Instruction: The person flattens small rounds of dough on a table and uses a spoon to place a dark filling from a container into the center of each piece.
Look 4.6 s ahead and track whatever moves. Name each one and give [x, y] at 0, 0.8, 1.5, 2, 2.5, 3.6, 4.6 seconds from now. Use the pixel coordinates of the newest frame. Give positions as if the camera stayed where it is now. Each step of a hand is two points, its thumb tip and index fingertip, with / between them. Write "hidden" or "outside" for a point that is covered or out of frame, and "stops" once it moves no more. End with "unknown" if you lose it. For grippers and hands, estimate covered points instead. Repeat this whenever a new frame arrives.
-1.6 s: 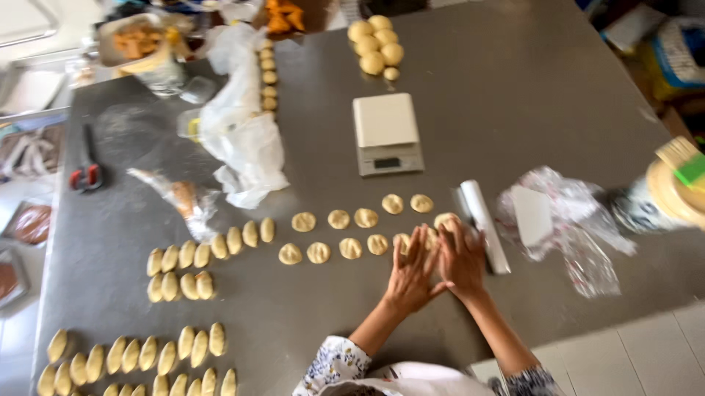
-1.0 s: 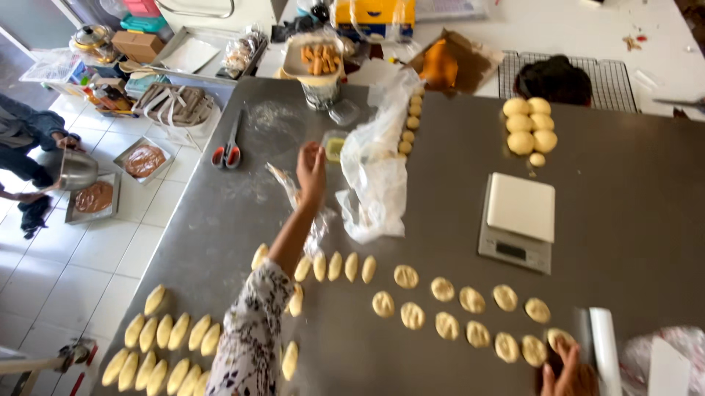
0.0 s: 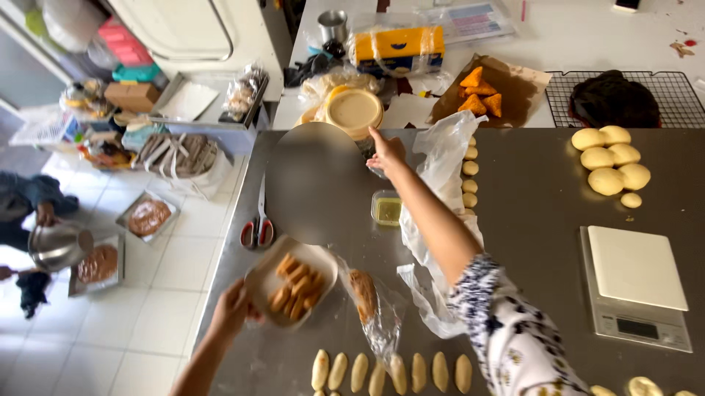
beige square dish of orange pieces: [291, 283] [303, 298] stops
tub of dark filling: [359, 134] [400, 204] outside outside outside outside outside
round tan lid: [354, 111] [426, 187] outside outside outside [558, 298] [555, 281]
left hand: [248, 285]/[260, 285] [434, 287]/[357, 221] outside outside outside outside outside
right hand: [369, 123]/[375, 151] [472, 188]/[458, 191] outside outside outside [548, 312]/[581, 325] outside

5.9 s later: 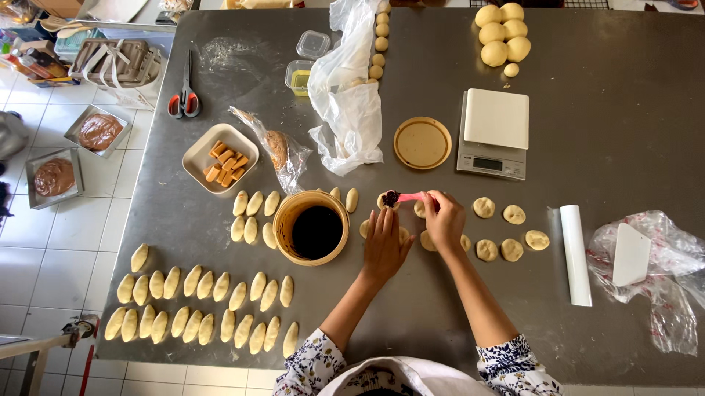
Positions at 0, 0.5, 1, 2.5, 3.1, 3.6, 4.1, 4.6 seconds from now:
pink measuring spoon: [405, 198] [396, 207] [383, 232] [415, 224] [421, 226] [443, 207] [311, 218] [320, 230]
left hand: [414, 236]/[394, 210] [393, 261]/[369, 229] [395, 275]/[367, 235] [408, 272]/[397, 242] [410, 275]/[399, 245] [390, 279]/[383, 257] [337, 275]/[332, 261] [354, 277]/[349, 264]
right hand: [424, 193]/[428, 195] [419, 202]/[422, 205] [398, 229]/[401, 229] [435, 215]/[439, 220] [443, 222]/[446, 223] [463, 207]/[465, 205] [324, 218]/[325, 215] [334, 210]/[338, 210]

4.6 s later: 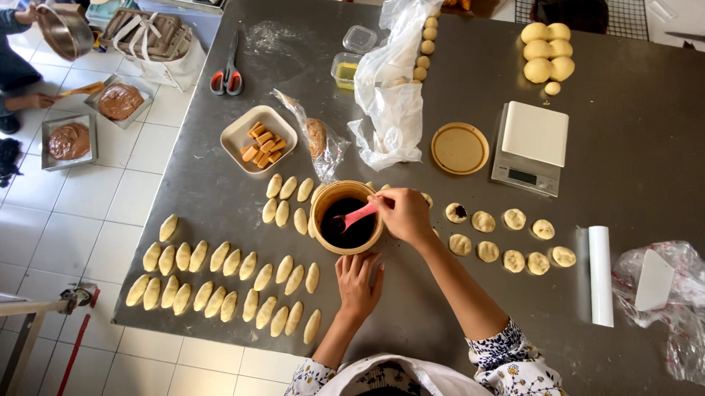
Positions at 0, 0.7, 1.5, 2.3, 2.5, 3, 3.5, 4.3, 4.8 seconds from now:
pink measuring spoon: [357, 215] [482, 236] [501, 228] [506, 231] [508, 247] [512, 224] [494, 214] [469, 200] [535, 209]
left hand: [380, 266]/[377, 252] [456, 279]/[453, 249] [450, 274]/[445, 251] [442, 276]/[439, 255] [441, 276]/[438, 255] [421, 273]/[418, 253] [392, 265]/[387, 250] [438, 278]/[439, 263] [469, 284]/[471, 269]
right hand: [370, 197]/[373, 198] [509, 235]/[508, 237] [529, 230]/[527, 233] [536, 235]/[534, 237] [539, 250]/[536, 250] [541, 233]/[539, 230] [346, 212]/[354, 214] [501, 203]/[494, 206] [562, 210]/[564, 213]

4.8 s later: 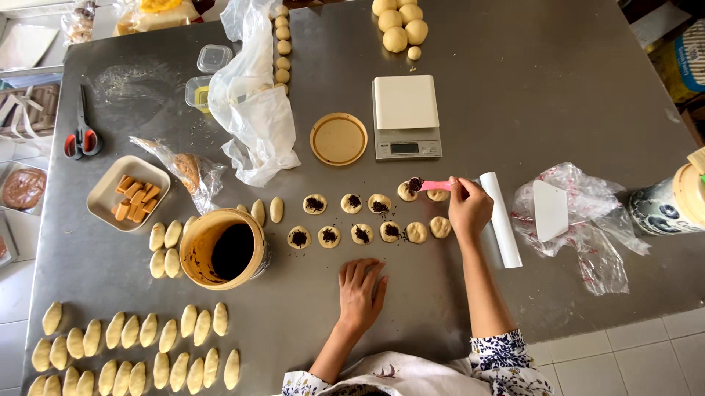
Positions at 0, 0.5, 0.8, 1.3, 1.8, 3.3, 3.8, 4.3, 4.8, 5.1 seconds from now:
pink measuring spoon: [431, 185] [440, 182] [458, 188] [462, 185] [435, 223] [345, 212] [456, 227] [467, 226] [234, 239] [223, 260]
left hand: [384, 278]/[381, 263] [381, 276]/[379, 262] [381, 275]/[379, 262] [382, 276]/[380, 261] [382, 275]/[379, 261] [358, 278]/[355, 264] [369, 281]/[367, 268] [368, 279]/[366, 266] [284, 291]/[279, 282] [259, 300]/[253, 291]
right hand: [453, 179]/[457, 181] [466, 178]/[469, 182] [484, 184]/[485, 186] [487, 182]/[489, 183] [460, 221]/[460, 219] [374, 199]/[370, 198] [482, 230]/[484, 229] [494, 229]/[494, 228] [258, 236]/[248, 232] [217, 242]/[230, 243]

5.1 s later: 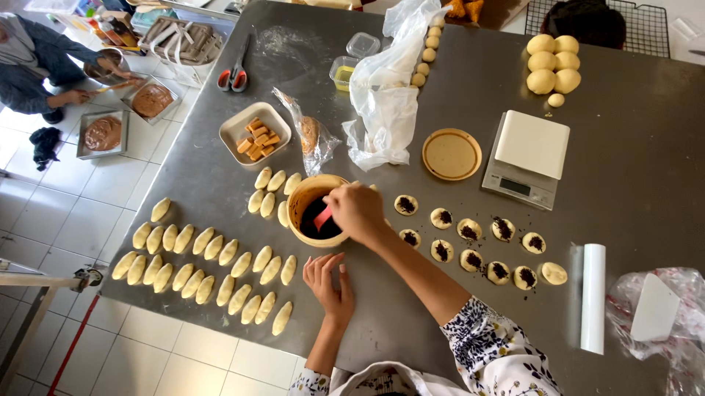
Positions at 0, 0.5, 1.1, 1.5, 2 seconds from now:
pink measuring spoon: [324, 217] [443, 209] [583, 271] [586, 273] [552, 246]
left hand: [342, 265]/[341, 254] [390, 267]/[394, 261] [398, 270]/[403, 264] [397, 269]/[403, 265] [379, 273]/[382, 267]
right hand: [325, 199]/[334, 204] [475, 208]/[470, 208] [616, 281]/[617, 287] [620, 285]/[619, 290] [587, 259]/[582, 258]

